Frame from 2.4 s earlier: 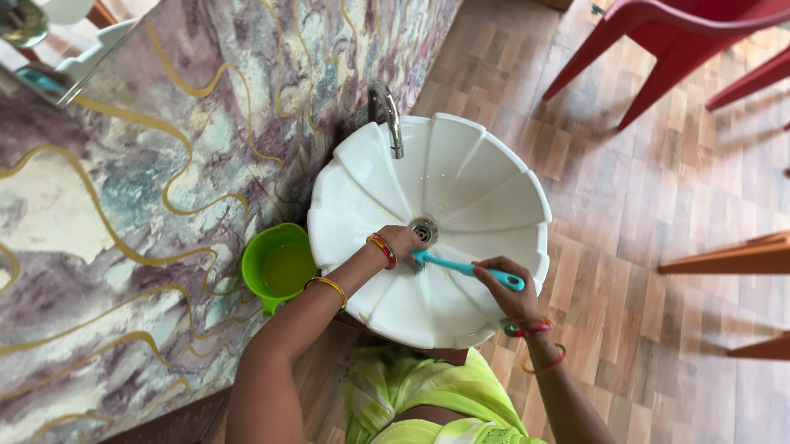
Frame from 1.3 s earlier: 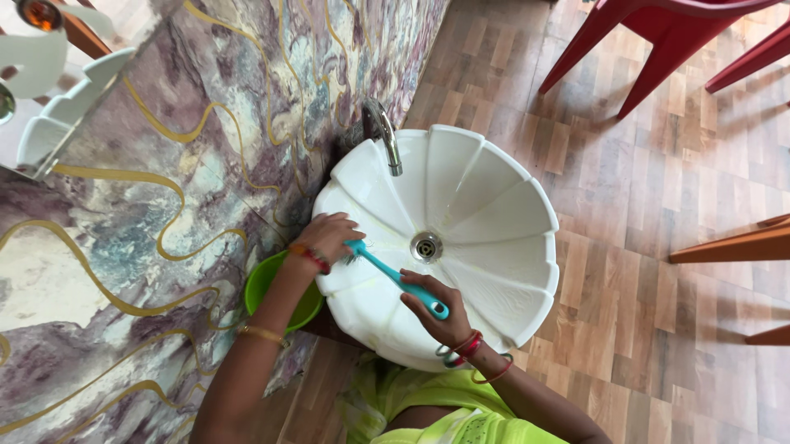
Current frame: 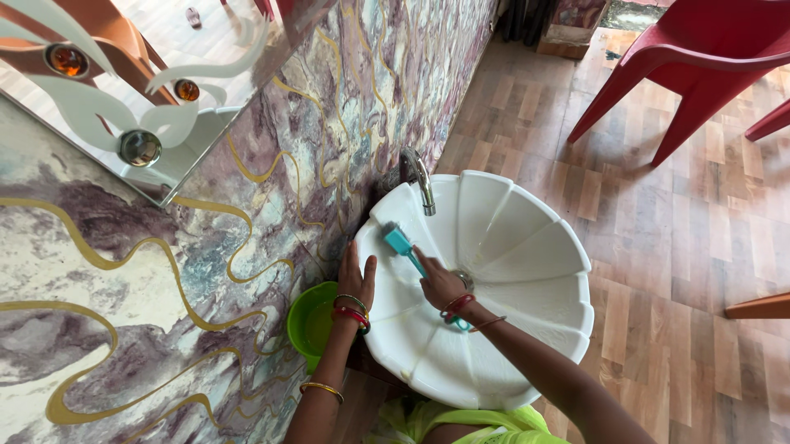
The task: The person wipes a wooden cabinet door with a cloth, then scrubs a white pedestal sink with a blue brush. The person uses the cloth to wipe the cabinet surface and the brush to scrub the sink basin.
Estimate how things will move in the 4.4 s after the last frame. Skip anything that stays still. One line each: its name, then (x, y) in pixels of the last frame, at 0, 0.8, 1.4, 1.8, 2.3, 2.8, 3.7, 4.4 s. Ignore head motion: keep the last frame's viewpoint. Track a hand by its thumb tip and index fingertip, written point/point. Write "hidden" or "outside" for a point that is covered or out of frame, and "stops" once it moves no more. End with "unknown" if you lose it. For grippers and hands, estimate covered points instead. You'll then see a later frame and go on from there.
blue scrub brush: (423, 273) (447, 276) (432, 257) (424, 256) (417, 241) (447, 270) (433, 246) (456, 227)
left hand: (374, 257)/(350, 240) (345, 257)/(328, 237) (354, 253)/(340, 235) (362, 254)/(344, 237) (353, 259)/(323, 237) (360, 256)/(333, 234) (367, 251)/(345, 231) (363, 250)/(346, 231)
right hand: (427, 282)/(418, 247) (434, 278)/(420, 264) (422, 258)/(410, 237) (423, 262)/(405, 233) (406, 249)/(380, 228) (443, 269)/(414, 248) (434, 247)/(420, 226) (452, 228)/(439, 204)

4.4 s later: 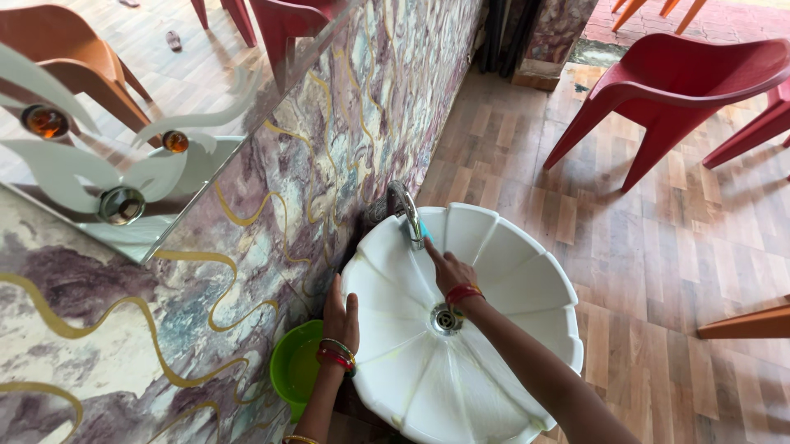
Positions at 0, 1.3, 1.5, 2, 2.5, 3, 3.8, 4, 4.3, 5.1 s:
blue scrub brush: (444, 266) (505, 307) (508, 315) (488, 317) (485, 299) (533, 262) (509, 259) (546, 269) (492, 257) (528, 324)
left hand: (352, 295)/(334, 274) (350, 296)/(335, 278) (352, 295)/(336, 277) (352, 293)/(336, 276) (354, 294)/(337, 277) (353, 298)/(332, 282) (369, 331)/(326, 313) (397, 368)/(349, 353) (485, 402)/(438, 396) (499, 392)/(460, 401)
right hand: (441, 268)/(427, 244) (496, 302)/(470, 282) (500, 307)/(473, 293) (482, 308)/(456, 290) (479, 294)/(453, 273) (519, 261)/(492, 250) (500, 265)/(474, 264) (534, 272)/(508, 282) (486, 269)/(459, 277) (524, 340)/(502, 351)

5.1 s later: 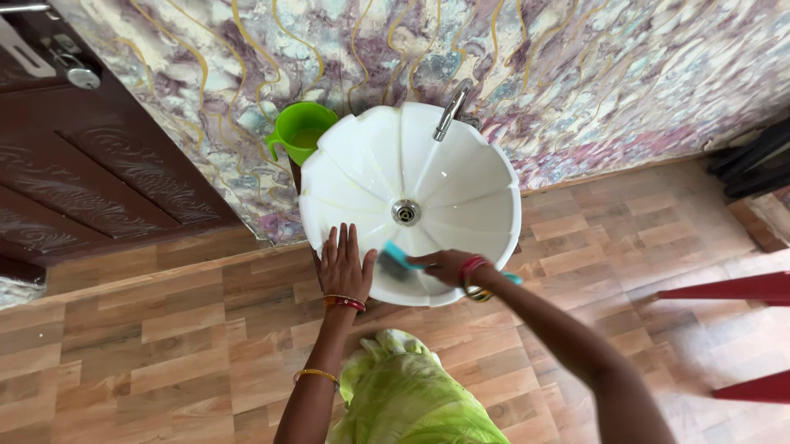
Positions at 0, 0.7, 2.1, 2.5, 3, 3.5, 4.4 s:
blue scrub brush: (447, 268) (432, 240) (449, 247) (394, 240) (381, 190) (412, 173) (481, 188)
left hand: (374, 250)/(351, 225) (370, 247)/(339, 228) (378, 264)/(340, 264) (375, 271)/(337, 271) (375, 270)/(336, 275) (379, 266)/(340, 275) (494, 256)/(456, 261)
right hand: (432, 270)/(412, 259) (414, 249)/(393, 244) (447, 251)/(425, 257) (385, 245)/(362, 242) (369, 197)/(347, 186) (404, 183)/(378, 178) (470, 207)/(450, 214)

